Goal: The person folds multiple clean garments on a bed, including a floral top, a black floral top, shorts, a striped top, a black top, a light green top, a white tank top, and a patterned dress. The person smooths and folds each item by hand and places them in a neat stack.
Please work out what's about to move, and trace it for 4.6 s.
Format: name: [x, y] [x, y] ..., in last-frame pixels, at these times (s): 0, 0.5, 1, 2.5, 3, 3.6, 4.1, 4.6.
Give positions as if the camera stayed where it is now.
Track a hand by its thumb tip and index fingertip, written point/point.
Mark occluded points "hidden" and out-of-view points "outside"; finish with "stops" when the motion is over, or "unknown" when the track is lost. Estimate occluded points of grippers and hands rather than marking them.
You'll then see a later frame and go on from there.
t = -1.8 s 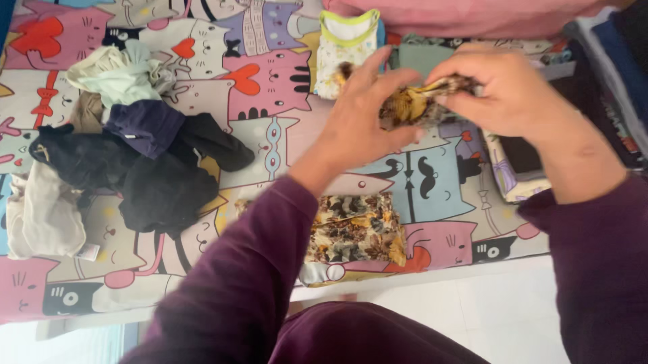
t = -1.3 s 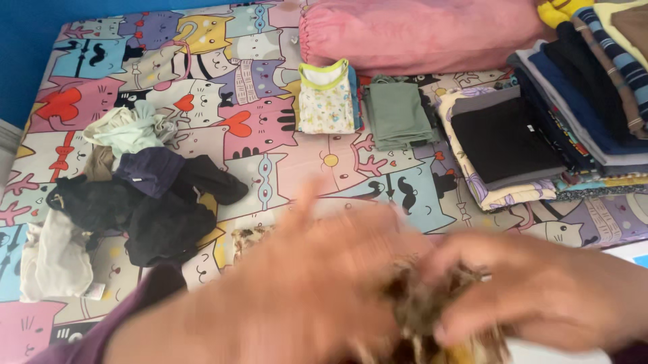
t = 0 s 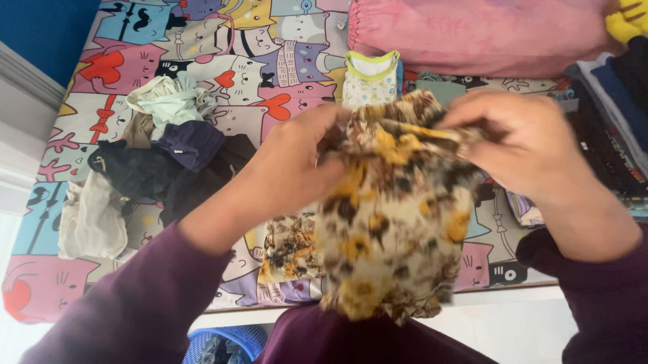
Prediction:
yellow floral shorts: [393, 207] [355, 133] [356, 154] [302, 231] hidden hidden hidden hidden
yellow floral top: [292, 248] [292, 248] [292, 248] [335, 219] [283, 215] [381, 210] [456, 164] [475, 168]
left hand: [342, 163]/[353, 125] [321, 178]/[331, 170] [338, 164]/[329, 155] [280, 226]/[264, 221] [266, 224]/[270, 229] [318, 188]/[347, 193] [442, 170]/[418, 157] [188, 191]/[172, 179]
right hand: [461, 143]/[448, 129] [394, 186]/[389, 176] [382, 142]/[388, 135] [380, 215]/[394, 206] [275, 279]/[279, 223] [404, 204]/[392, 197] [460, 160]/[476, 131] [400, 157]/[410, 128]

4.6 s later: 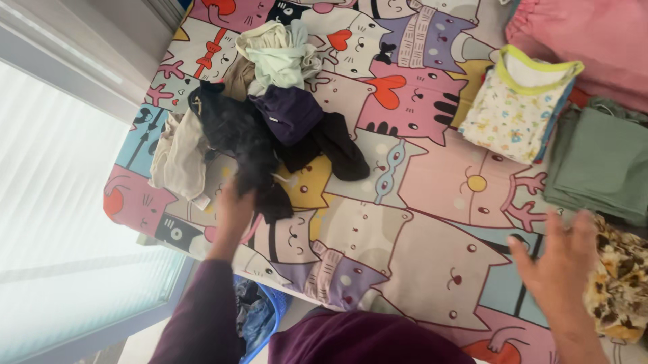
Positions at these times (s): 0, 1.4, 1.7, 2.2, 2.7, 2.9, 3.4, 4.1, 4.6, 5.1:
black floral top: [263, 187] [289, 184] [355, 239] [369, 297] [527, 336] [489, 328] [437, 342] [380, 295] [383, 287] [419, 317]
left hand: [252, 190]/[241, 171] [247, 155]/[262, 139] [301, 232]/[301, 224] [436, 331]/[434, 305] outside/[497, 321] outside [356, 262]/[361, 274] [341, 267]/[346, 249] [343, 337]/[338, 318] [291, 221]/[310, 203]
right hand: [512, 244]/[547, 215] [304, 192]/[310, 174] [431, 219]/[436, 207] outside outside/[468, 353] [523, 284]/[524, 272] [580, 347]/[563, 342] [489, 303]/[490, 287] [423, 336]/[430, 319] outside

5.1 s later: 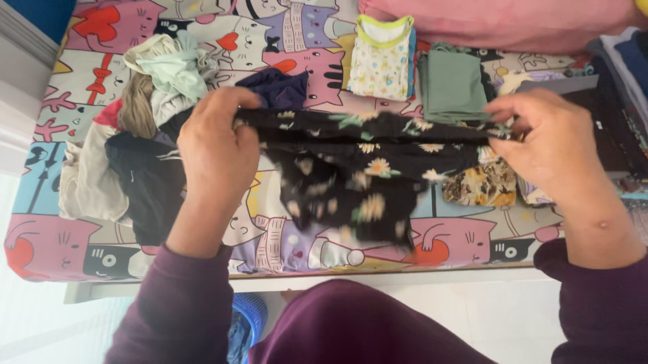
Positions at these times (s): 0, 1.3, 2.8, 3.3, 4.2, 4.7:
black floral top: [356, 167] [345, 194] [343, 187] stops
left hand: [239, 124]/[248, 98] [330, 164]/[325, 157] [336, 153]/[334, 158] [333, 154]/[324, 150] [335, 155]/[332, 151] [347, 161]/[342, 146]
right hand: [492, 141]/[491, 106] [356, 167]/[363, 159] [341, 163]/[344, 158] [344, 155]/[342, 156] [345, 157]/[346, 155] [354, 148]/[348, 155]

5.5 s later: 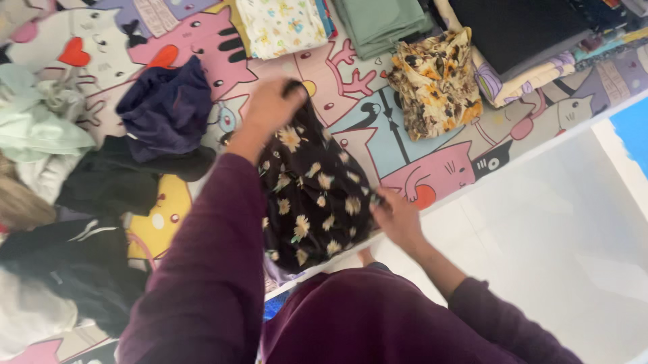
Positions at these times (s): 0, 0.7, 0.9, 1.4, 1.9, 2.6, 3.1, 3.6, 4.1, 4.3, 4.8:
black floral top: [309, 187] [292, 168] [290, 169] [310, 178] [280, 114] [286, 169] [262, 85] [279, 161] [293, 170] stops
left hand: [307, 92]/[298, 82] [251, 264]/[239, 250] [254, 241]/[245, 252] [121, 238]/[124, 214] [172, 195]/[154, 181] [226, 211]/[225, 204] [129, 122]/[137, 110] [234, 229]/[223, 238] [218, 181]/[197, 168] [207, 197]/[203, 185] [130, 263]/[96, 257]
right hand: [375, 206]/[377, 190] [372, 177]/[366, 151] [361, 182]/[371, 174] [454, 100]/[448, 74] [409, 92]/[400, 81] [354, 153]/[346, 129] [367, 38]/[358, 24] [344, 154]/[344, 142] [319, 124]/[306, 102] [333, 137]/[326, 132] [325, 176]/[320, 153]

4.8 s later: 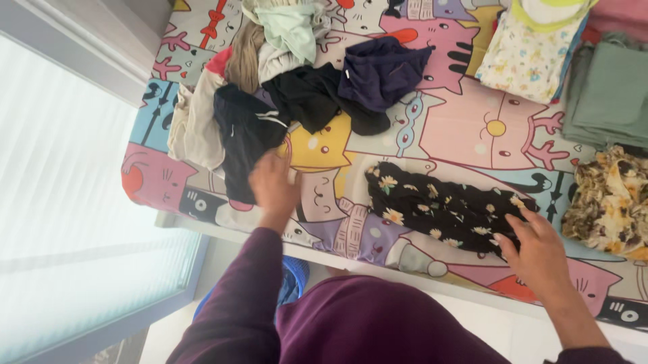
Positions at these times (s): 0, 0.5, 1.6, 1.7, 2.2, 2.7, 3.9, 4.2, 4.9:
black floral top: [448, 207] [450, 224] [450, 224] [450, 224] [450, 224] [450, 224] [450, 224] [468, 229] [402, 211]
black drawstring shorts: [246, 136] [251, 148] [435, 247] [446, 251] [560, 254] [523, 286] [412, 214] [417, 201] hidden
left hand: [300, 174]/[288, 153] [244, 133]/[250, 116] [305, 203]/[322, 204] [317, 219]/[324, 204] [587, 229]/[596, 189] [502, 210]/[529, 161] [386, 218]/[373, 207] [424, 244]/[423, 217] [379, 206]/[361, 185]
right hand: [494, 235]/[505, 213] [418, 256]/[423, 238] [504, 256]/[519, 225] [560, 261]/[568, 240] [567, 248]/[635, 195] [637, 245]/outside [436, 256]/[432, 241] [515, 234]/[550, 244] [415, 230]/[431, 213]

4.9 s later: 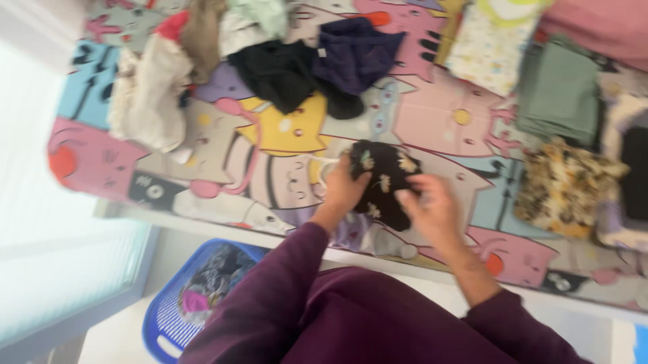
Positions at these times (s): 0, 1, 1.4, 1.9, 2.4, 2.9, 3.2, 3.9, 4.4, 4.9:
black floral top: [383, 182] [488, 88] [533, 5] outside [538, 3] stops
dark purple underwear: [356, 54] [356, 54] [356, 54] [356, 54] [372, 54] [430, 141] [426, 205] [637, 206] outside [566, 258]
left hand: [363, 175]/[345, 155] [489, 70]/[486, 50] outside outside [372, 46]/[374, 36] [434, 93]/[444, 105] [400, 56]/[418, 69] [555, 191]/[558, 165] [597, 135]/[605, 103] [542, 168]/[532, 136]
right hand: [398, 197]/[414, 181] [511, 90]/[529, 79] [553, 5]/outside [494, 3]/outside [468, 32]/outside [423, 147]/[424, 126] [512, 315]/[477, 299] outside outside outside

